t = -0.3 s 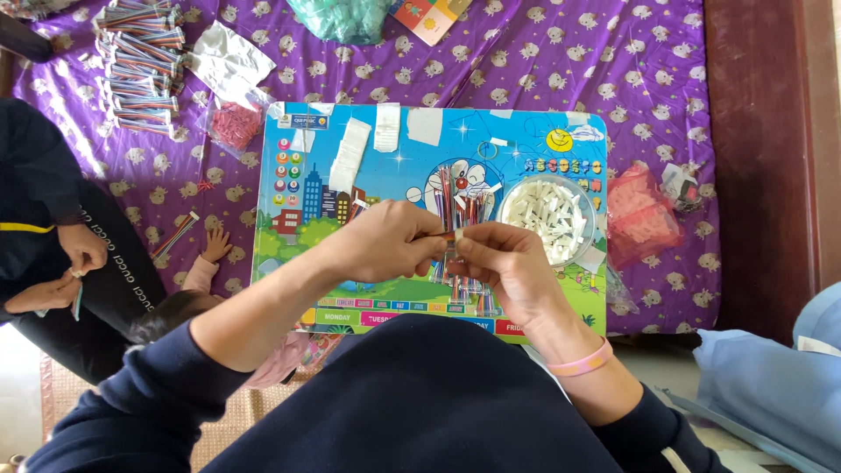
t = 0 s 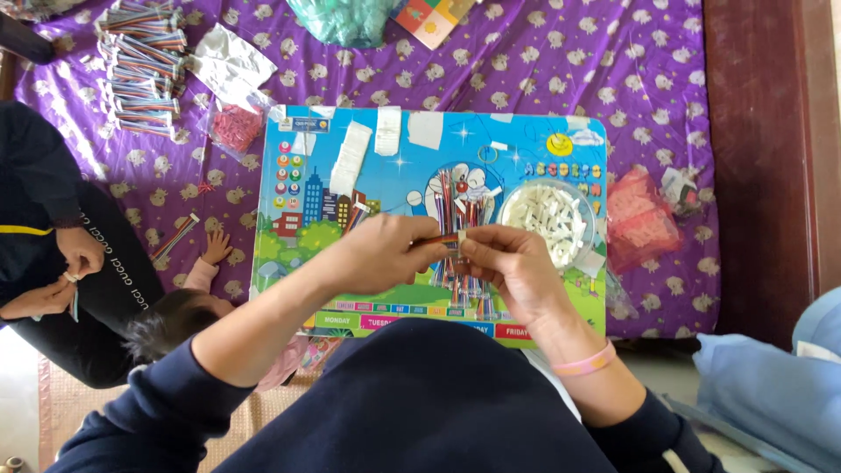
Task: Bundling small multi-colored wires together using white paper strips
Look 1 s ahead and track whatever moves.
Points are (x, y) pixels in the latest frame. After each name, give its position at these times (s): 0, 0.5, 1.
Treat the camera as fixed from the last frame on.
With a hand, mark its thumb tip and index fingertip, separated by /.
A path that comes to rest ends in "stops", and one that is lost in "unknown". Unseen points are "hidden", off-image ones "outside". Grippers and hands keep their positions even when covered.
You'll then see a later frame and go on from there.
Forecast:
multi-colored wire bundle with white connector: (452, 238) (447, 243) (446, 255)
left hand: (441, 244)/(439, 259) (435, 245)/(431, 260) (433, 251)/(419, 268)

